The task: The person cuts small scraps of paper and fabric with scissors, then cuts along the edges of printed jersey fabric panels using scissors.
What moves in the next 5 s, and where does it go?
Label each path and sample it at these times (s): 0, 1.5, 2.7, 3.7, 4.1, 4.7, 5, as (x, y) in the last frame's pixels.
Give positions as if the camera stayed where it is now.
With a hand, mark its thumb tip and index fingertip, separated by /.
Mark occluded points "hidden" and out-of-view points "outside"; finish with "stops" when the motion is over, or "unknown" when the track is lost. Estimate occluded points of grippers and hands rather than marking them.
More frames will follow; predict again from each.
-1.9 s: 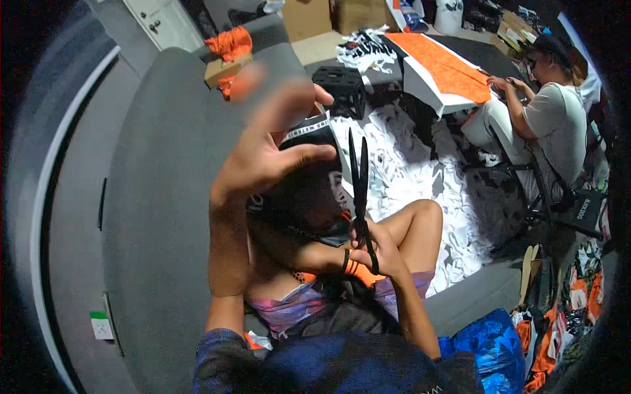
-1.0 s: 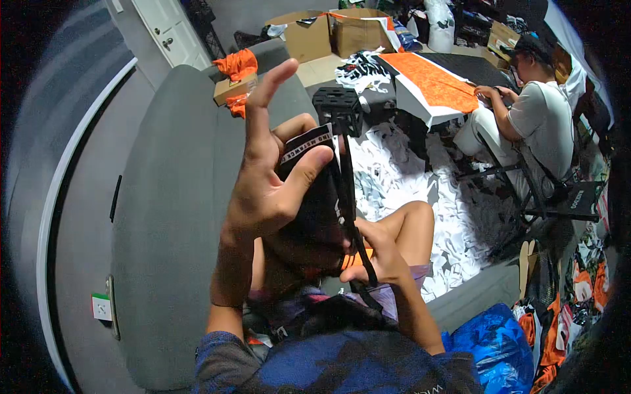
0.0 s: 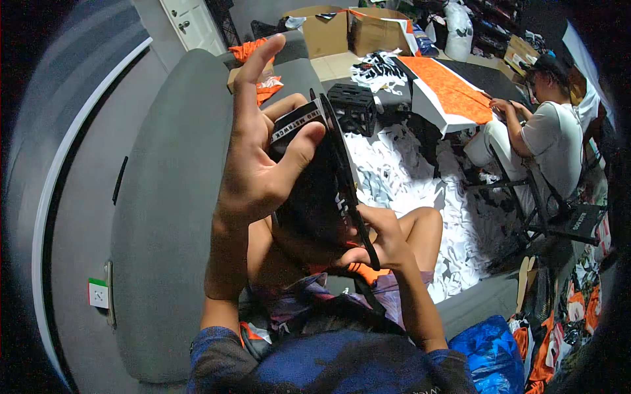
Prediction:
black jersey panel with white lettering: (314, 190) (304, 190) (298, 194) (298, 200) (297, 200) stops
left hand: (319, 127)/(267, 45) (307, 125)/(269, 42) (291, 121)/(258, 42) (300, 135)/(271, 43) (296, 131)/(271, 46) (294, 125)/(268, 49) (292, 125)/(265, 46)
right hand: (338, 266)/(356, 229) (342, 265)/(365, 233) stops

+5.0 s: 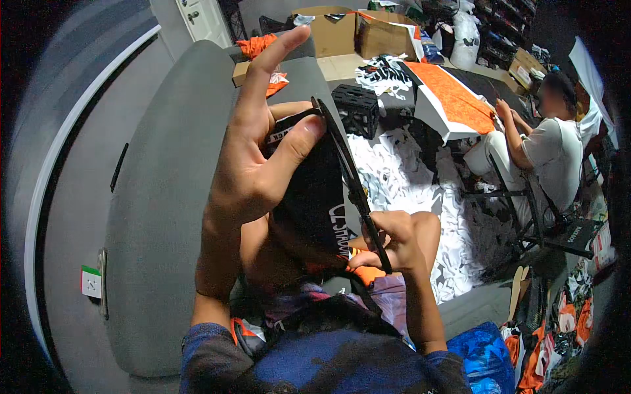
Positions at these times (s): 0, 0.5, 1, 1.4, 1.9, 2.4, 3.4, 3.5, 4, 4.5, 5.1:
black-handled scissors: (356, 189) (357, 195) (362, 204) (364, 205) (363, 208) (353, 229) (420, 224) (421, 225) (429, 227) (417, 213) (349, 196)
black jersey panel with white lettering: (314, 197) (305, 199) (299, 202) (301, 203) (306, 197) (265, 218) (286, 229) (298, 219) (550, 372) (498, 368) (498, 368)
left hand: (317, 120)/(296, 37) (313, 134)/(306, 49) (312, 146)/(318, 60) (316, 143)/(319, 55) (319, 143)/(320, 73) (123, 170)/(117, 135) (261, 164)/(261, 158) (283, 134)/(283, 129) (493, 359)/(503, 361) (223, 227)/(221, 220) (239, 316)/(233, 307)
right hand: (347, 266)/(375, 238) (352, 267)/(383, 241) (362, 279)/(395, 248) (364, 281)/(391, 251) (359, 273)/(379, 252) (355, 232)/(359, 251) (406, 214)/(397, 231) (408, 213)/(399, 231) (410, 219)/(401, 237) (399, 215)/(394, 233) (334, 223)/(348, 222)

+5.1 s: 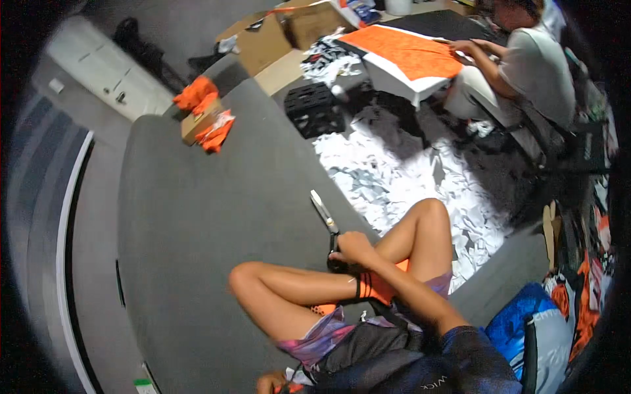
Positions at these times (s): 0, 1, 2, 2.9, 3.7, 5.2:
black-handled scissors: (330, 229) (335, 232) (322, 242) stops
gray and orange jersey panel with white border: (294, 380) (260, 198) (230, 219) (267, 292) (245, 314) (215, 211)
left hand: (283, 365)/(275, 359) (257, 247)/(254, 251) (269, 210)/(266, 205) (187, 324)/(188, 313) (172, 359)/(170, 347) (113, 211)/(113, 201)
right hand: (331, 256)/(345, 247) (334, 257)/(349, 249) (337, 241)/(341, 237) (331, 273)/(333, 273) (309, 281)/(308, 277) (293, 74)/(298, 77)

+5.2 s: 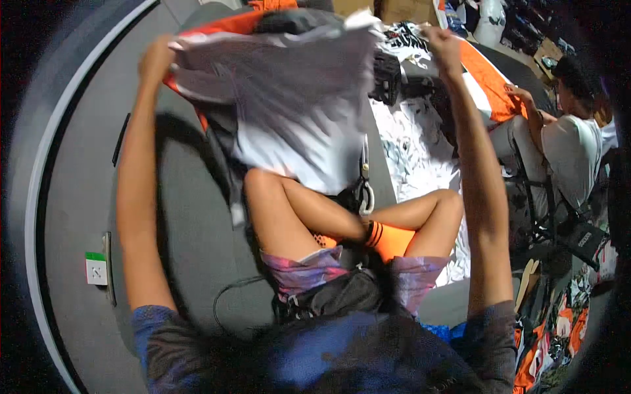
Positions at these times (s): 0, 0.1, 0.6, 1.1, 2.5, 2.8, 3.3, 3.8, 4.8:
black-handled scissors: (365, 177) (365, 177) (365, 177) (365, 177) (365, 161) (364, 160) (358, 160) (359, 150) (359, 150)
gray and orange jersey panel with white border: (286, 94) (251, 58) (219, 69) (273, 80) (304, 120) (310, 114) (300, 125) (296, 101) (255, 24)
left hand: (167, 51)/(173, 43) (144, 32)/(151, 22) (192, 18)/(209, 8) (160, 41)/(165, 31) (258, 159)/(257, 154) (301, 120)/(297, 105) (317, 173)/(312, 159) (288, 132)/(283, 130) (134, 35)/(143, 31)
right hand: (423, 31)/(421, 36) (440, 2)/(436, 7) (256, 113)/(266, 85) (368, 9)/(368, 11) (354, 197)/(360, 184) (357, 198)/(364, 183) (354, 196)/(359, 184) (335, 135)/(333, 128) outside

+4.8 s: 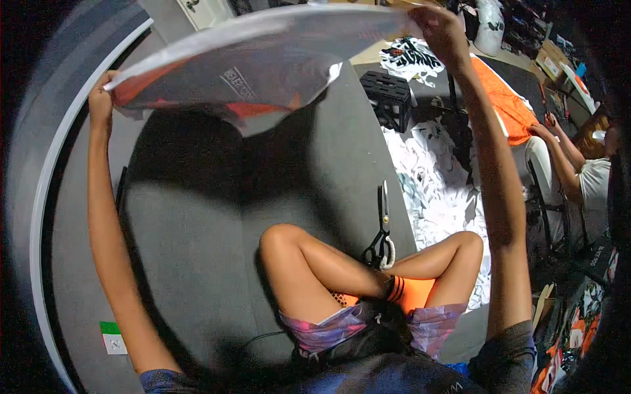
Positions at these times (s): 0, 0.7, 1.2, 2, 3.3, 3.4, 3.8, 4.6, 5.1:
black-handled scissors: (384, 229) (384, 229) (393, 235) (402, 273) (399, 255) (399, 257) (397, 253) (399, 229) (394, 227)
gray and orange jersey panel with white border: (251, 67) (289, 155) (308, 158) hidden (306, 168) (306, 168) (307, 168) (312, 167) (309, 174)
left hand: (113, 82)/(123, 77) (220, 212)/(212, 210) (287, 205)/(286, 201) unknown
right hand: (417, 20)/(411, 12) (371, 179)/(368, 174) (375, 258)/(384, 250) (407, 280)/(403, 279) (395, 253)/(406, 264) (395, 257)/(405, 267) (398, 255)/(405, 269) (394, 245)/(400, 262) (391, 243)/(400, 259)

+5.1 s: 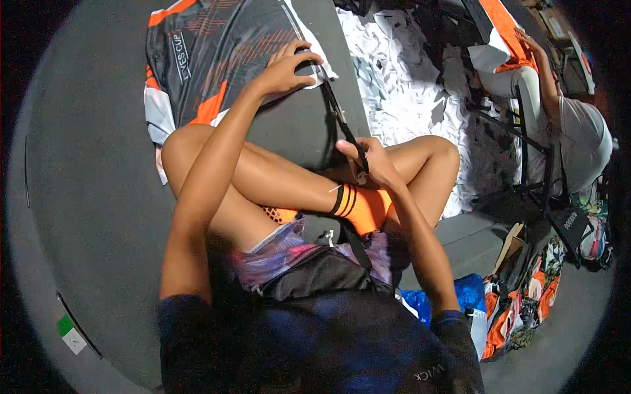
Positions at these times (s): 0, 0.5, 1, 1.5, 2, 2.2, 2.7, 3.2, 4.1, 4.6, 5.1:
gray and orange jersey panel with white border: (225, 54) (223, 55) (195, 66) (193, 69) (192, 70) (191, 70) (190, 71) (192, 69) (218, 69) (216, 62) (224, 55)
right hand: (340, 141)/(353, 163) (339, 142)/(358, 164) (340, 140)/(358, 165) (339, 137)/(358, 160) (342, 135)/(357, 162) (338, 135)/(354, 159) (337, 141)/(350, 159) (339, 140)/(358, 165) (333, 130)/(352, 153) (332, 130)/(350, 154) (332, 136)/(350, 161)

